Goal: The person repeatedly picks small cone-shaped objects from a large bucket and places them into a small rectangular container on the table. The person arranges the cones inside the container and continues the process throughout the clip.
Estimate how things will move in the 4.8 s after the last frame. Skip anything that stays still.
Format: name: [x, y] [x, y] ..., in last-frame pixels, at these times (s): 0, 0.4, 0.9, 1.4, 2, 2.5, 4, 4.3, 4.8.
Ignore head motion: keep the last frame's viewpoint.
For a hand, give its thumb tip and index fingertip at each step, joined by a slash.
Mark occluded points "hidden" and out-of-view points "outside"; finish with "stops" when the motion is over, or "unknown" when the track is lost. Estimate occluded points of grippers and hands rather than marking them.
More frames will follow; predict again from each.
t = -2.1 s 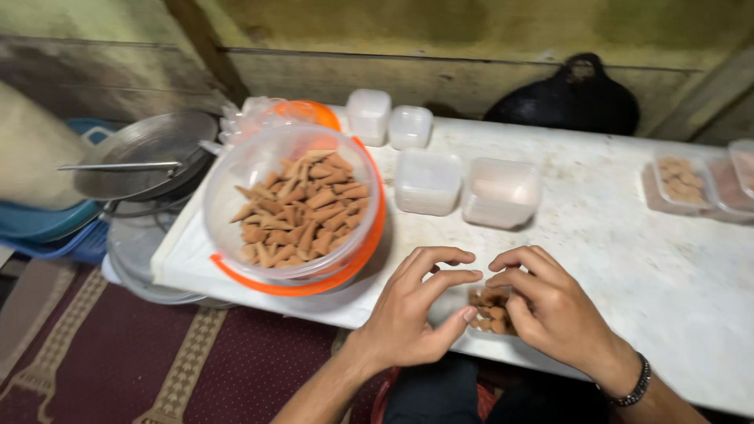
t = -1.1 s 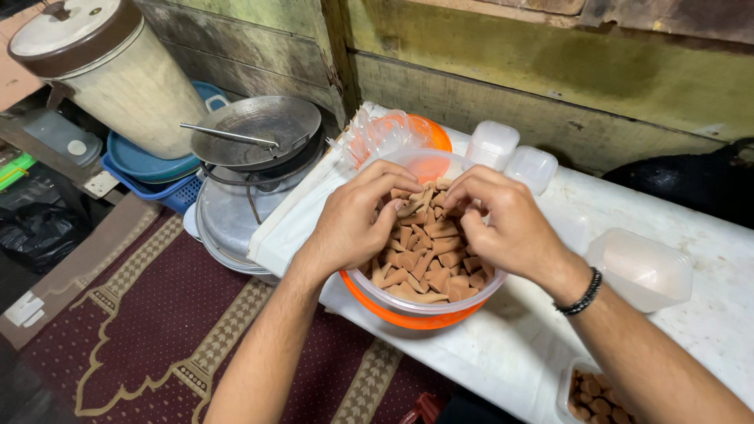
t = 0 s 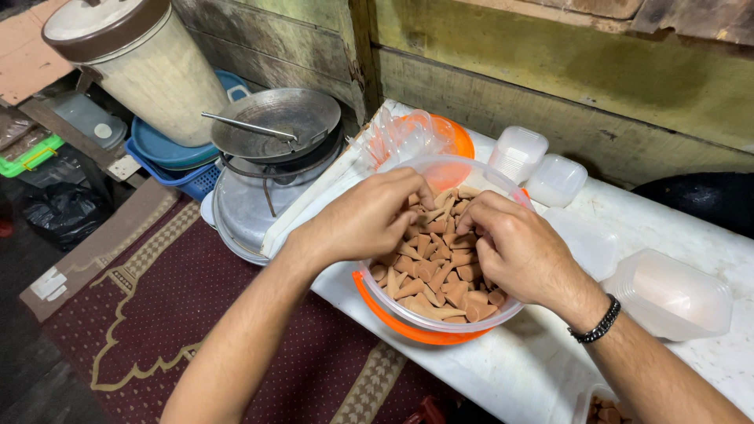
left hand: [412, 214]/[421, 204] [387, 237]/[409, 212] [386, 245]/[409, 210] [386, 239]/[403, 212] [442, 266]/[451, 255] outside [603, 409]/[611, 385] [604, 411]/[613, 386] [607, 416]/[616, 391]
right hand: [489, 240]/[467, 234] [489, 242]/[467, 236] [488, 239]/[467, 234] [488, 241]/[467, 235] [546, 266]/[535, 259] outside outside stops

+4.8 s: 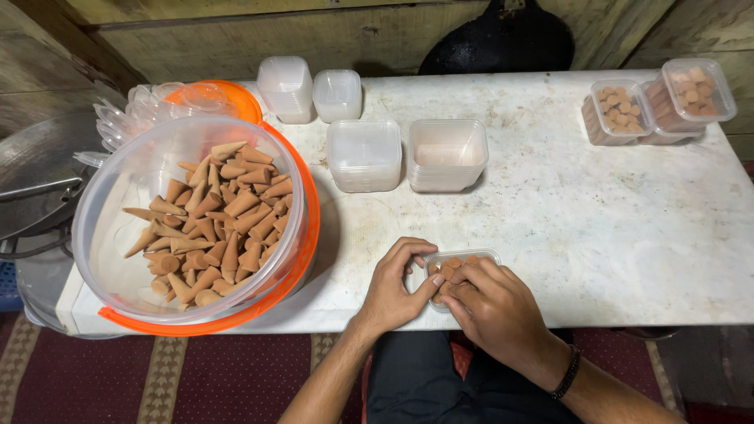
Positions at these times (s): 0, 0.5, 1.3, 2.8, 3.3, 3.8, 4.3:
right hand: [443, 293]/[448, 291] [467, 296]/[454, 293] [478, 300]/[448, 291] [444, 296]/[447, 301] [444, 296]/[445, 296] [466, 284]/[463, 280] [470, 286]/[466, 282]

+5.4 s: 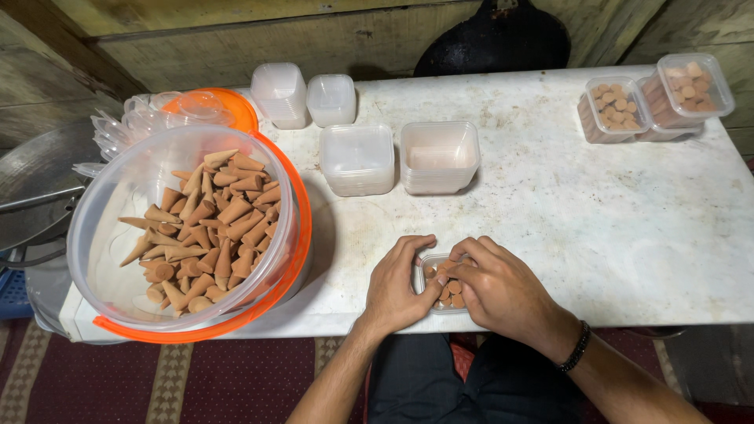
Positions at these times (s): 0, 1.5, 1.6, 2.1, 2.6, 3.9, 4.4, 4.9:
left hand: [442, 279]/[434, 240] [433, 293]/[435, 240] [432, 296]/[436, 240] [438, 295]/[437, 240] [439, 294]/[437, 240] [439, 289]/[436, 241] [360, 309]/[361, 274] [115, 243]/[125, 213]
right hand: [463, 280]/[455, 281] [476, 281]/[460, 280] [476, 279]/[461, 280] [477, 282]/[461, 282] [478, 283]/[461, 282] [479, 283]/[464, 285] [434, 260]/[399, 276] [227, 193]/[194, 215]

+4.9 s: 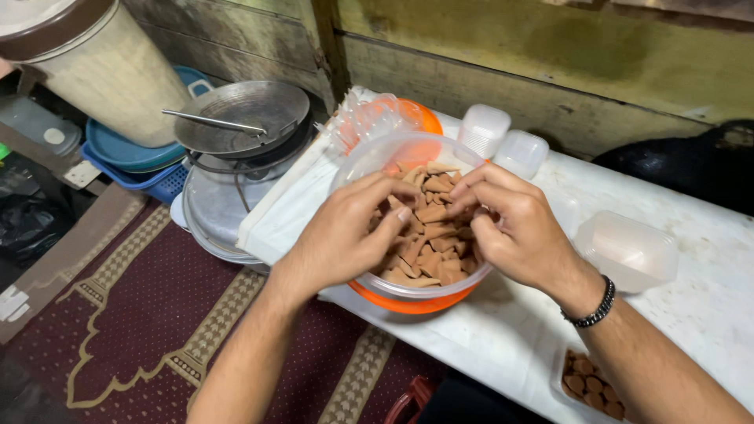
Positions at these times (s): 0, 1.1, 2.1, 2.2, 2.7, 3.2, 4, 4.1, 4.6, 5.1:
small brown cone: hidden hidden [552, 277] [593, 304] [629, 386] [599, 395] hidden hidden hidden hidden
left hand: [403, 211]/[419, 192] [400, 201]/[411, 195] [449, 244]/[459, 233] [516, 316]/[523, 306] [580, 382]/[596, 339] [576, 373]/[591, 339] [578, 374]/[593, 340] [578, 374]/[592, 339] [578, 375]/[592, 341] [570, 376]/[594, 343]
right hand: [482, 210]/[451, 215] [444, 246]/[445, 244] [565, 278]/[552, 265] [606, 308]/[597, 292] [631, 405]/[629, 386] [600, 404]/[599, 394] [595, 406]/[595, 410] [596, 411]/[592, 405] outside/[594, 405] [620, 423]/[595, 403]

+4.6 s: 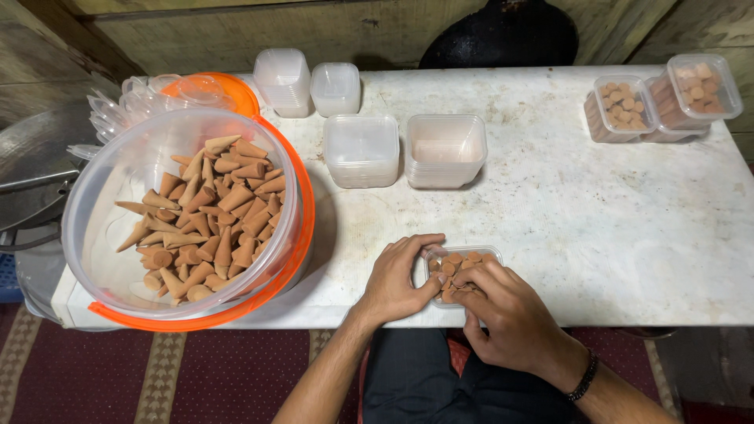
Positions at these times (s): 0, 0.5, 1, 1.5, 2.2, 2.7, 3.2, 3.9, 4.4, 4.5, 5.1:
left hand: [440, 277]/[443, 240] [435, 282]/[444, 242] [440, 279]/[444, 240] [433, 279]/[433, 255] [436, 282]/[430, 279] [440, 282]/[433, 275] [437, 281]/[434, 282] [437, 282]/[431, 260] [433, 284]/[430, 261] [433, 280]/[428, 264] [428, 294]/[431, 264]
right hand: [476, 306]/[452, 299] [477, 304]/[452, 298] [481, 290]/[455, 280] [481, 291]/[450, 278] [482, 297]/[455, 283] [484, 298]/[459, 287] [478, 297]/[457, 282] [481, 298]/[453, 287] [476, 289]/[460, 290] stops

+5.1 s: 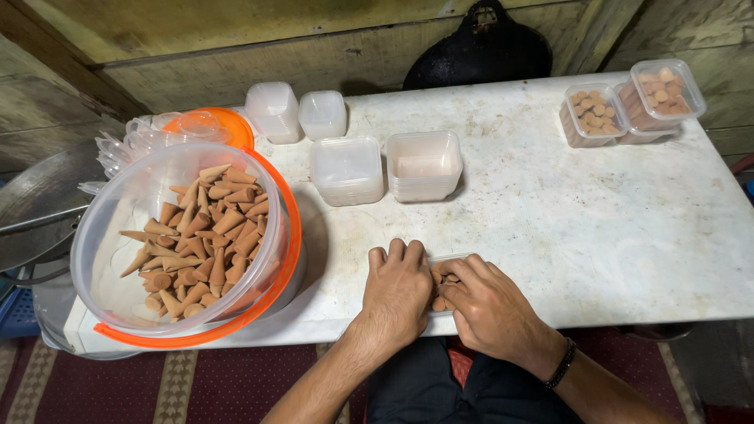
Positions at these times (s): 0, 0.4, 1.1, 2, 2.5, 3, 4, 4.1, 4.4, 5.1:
left hand: [419, 304]/[419, 274] [416, 294]/[419, 269] [425, 294]/[416, 277] [420, 307]/[432, 280] [416, 300]/[433, 286] [425, 301]/[427, 287] [428, 297]/[423, 293] [430, 303]/[422, 296] [436, 307]/[418, 292] [438, 308]/[422, 293]

